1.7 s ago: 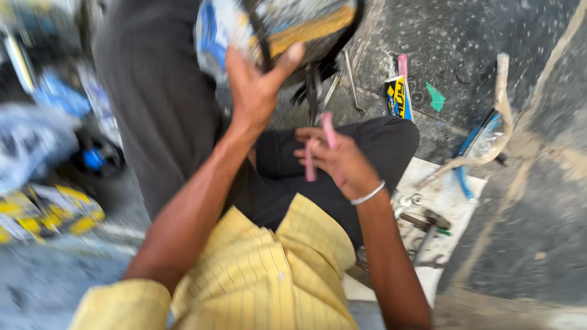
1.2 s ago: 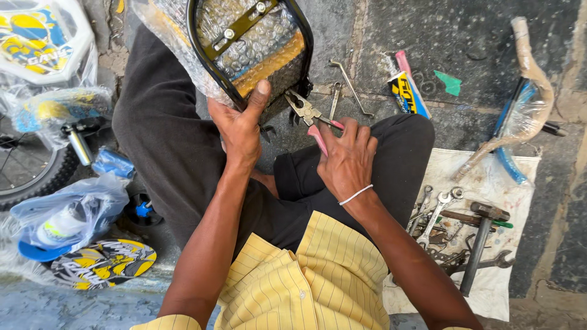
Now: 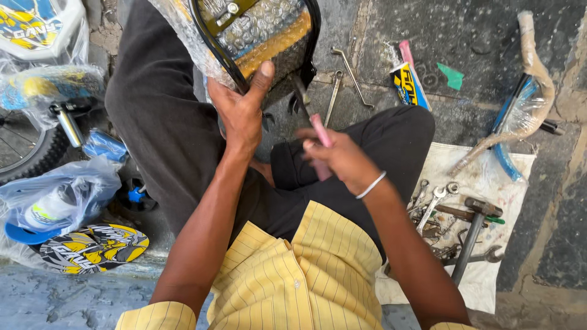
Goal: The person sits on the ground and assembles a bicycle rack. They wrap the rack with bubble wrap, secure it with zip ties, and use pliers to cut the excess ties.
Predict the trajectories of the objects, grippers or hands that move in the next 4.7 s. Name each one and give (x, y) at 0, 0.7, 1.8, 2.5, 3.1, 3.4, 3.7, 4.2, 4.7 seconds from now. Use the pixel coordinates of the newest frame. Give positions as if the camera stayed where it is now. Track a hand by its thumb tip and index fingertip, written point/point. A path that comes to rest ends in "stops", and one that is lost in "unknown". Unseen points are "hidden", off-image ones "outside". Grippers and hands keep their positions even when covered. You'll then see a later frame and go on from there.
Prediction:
bubble-wrapped bicycle rack with seat and backrest: (249, 35) (253, 37) (256, 38) (239, 40) (251, 42) (237, 40) stops
pink-handled pliers: (314, 124) (313, 113) (314, 109) (308, 97) (300, 127) (289, 121) (282, 119) (288, 128) (283, 133)
left hand: (266, 67)/(243, 44) (268, 65)/(244, 45) (269, 67)/(247, 47) (256, 65)/(230, 45) (260, 67)/(234, 44) (248, 65)/(228, 48) (252, 64)/(230, 47) (253, 61)/(232, 45) (251, 61)/(231, 42)
right hand: (307, 150)/(304, 132) (316, 141)/(319, 116) (311, 139)/(310, 124) (324, 133)/(319, 100) (290, 153)/(288, 135) (297, 159)/(295, 127) (292, 156)/(290, 131) (293, 159)/(292, 134) (280, 159)/(270, 144)

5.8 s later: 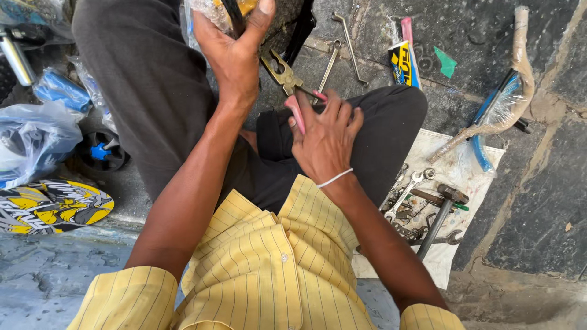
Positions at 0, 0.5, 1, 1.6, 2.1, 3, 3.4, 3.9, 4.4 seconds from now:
bubble-wrapped bicycle rack with seat and backrest: (252, 9) (262, 4) (237, 8) (264, 11) (252, 11) outside outside outside (344, 59)
pink-handled pliers: (293, 90) (282, 107) (284, 83) (287, 106) (281, 96) (320, 116) (318, 125) (354, 142) (386, 152)
left hand: (266, 9)/outside (270, 17)/outside (251, 4)/outside (270, 12)/outside (266, 19)/outside (232, 3)/outside outside (347, 50)/outside (358, 104)/(354, 51)
right hand: (293, 122)/(298, 94) (288, 118)/(269, 103) (293, 120)/(292, 88) (277, 130)/(272, 110) (283, 127)/(286, 107) (304, 127)/(294, 117) (309, 130)/(298, 125) (354, 165)/(350, 146) (377, 189)/(392, 154)

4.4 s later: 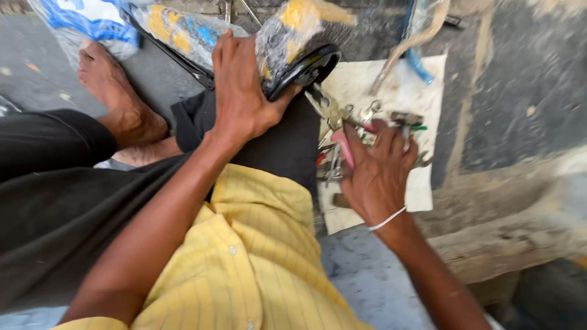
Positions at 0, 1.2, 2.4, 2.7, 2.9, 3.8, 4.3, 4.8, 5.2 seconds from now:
bubble-wrapped bicycle rack with seat and backrest: (257, 48) (243, 51) (245, 51) (246, 48) (246, 48) (242, 51) stops
pink-handled pliers: (339, 124) (335, 126) (338, 110) (341, 126) (338, 112) (338, 111) (334, 118) (337, 123) (348, 125)
left hand: (292, 87)/(262, 37) (299, 93)/(264, 40) stops
right hand: (346, 164)/(346, 124) (339, 166)/(332, 139) (359, 151)/(361, 120) (341, 153)/(340, 158) (343, 148)/(355, 130) (348, 153)/(359, 132) (339, 159)/(343, 141) (334, 168)/(330, 161) (343, 162)/(347, 129)

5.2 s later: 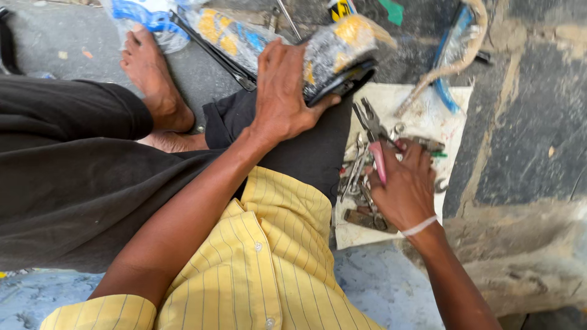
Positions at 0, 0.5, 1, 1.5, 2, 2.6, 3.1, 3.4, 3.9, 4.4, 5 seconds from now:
bubble-wrapped bicycle rack with seat and backrest: (289, 50) (299, 52) (294, 51) (297, 50) (301, 51) (302, 53) (304, 55) (300, 52) (294, 49) stops
pink-handled pliers: (376, 138) (369, 117) (378, 126) (371, 132) (375, 117) (376, 118) (373, 119) (376, 115) (379, 116) (374, 118) (379, 115)
right hand: (366, 173)/(374, 142) (371, 156)/(376, 125) (377, 167)/(381, 130) (365, 169)/(359, 146) (377, 159)/(379, 125) (380, 157)/(385, 125) (370, 151)/(377, 128) (388, 155)/(391, 127) (382, 148)/(392, 121) (381, 154)/(387, 132) (383, 150)/(397, 123)

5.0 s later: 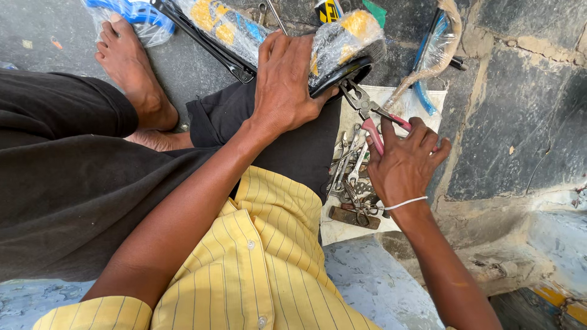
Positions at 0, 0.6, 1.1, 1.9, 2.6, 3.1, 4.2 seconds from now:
pink-handled pliers: (371, 114) (373, 114) (367, 118) (365, 123) (368, 116) (366, 114) (356, 126)
right hand: (374, 148)/(387, 122) (375, 148)/(390, 122) (367, 149)/(384, 124) (361, 150)/(359, 154) (372, 151)/(386, 127) (368, 152)/(386, 124) (347, 158)/(355, 130)

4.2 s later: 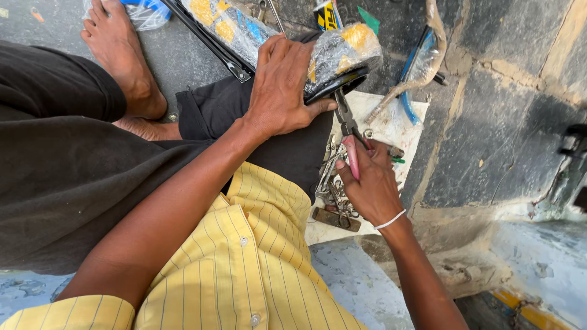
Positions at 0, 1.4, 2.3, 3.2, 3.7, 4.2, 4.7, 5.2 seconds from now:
bubble-wrapped bicycle rack with seat and backrest: (293, 46) outside outside outside outside outside outside hidden
pink-handled pliers: (349, 133) (250, 85) (236, 39) (204, 46) (203, 46) (231, 64) (390, 153) (336, 190)
left hand: (335, 109)/(313, 45) outside outside outside outside outside outside outside
right hand: (338, 163)/(347, 136) (245, 113)/(249, 86) (237, 81)/(241, 61) (210, 85)/(205, 52) (212, 90)/(206, 59) (227, 98)/(222, 76) (382, 148)/(378, 161) (328, 193)/(331, 186)

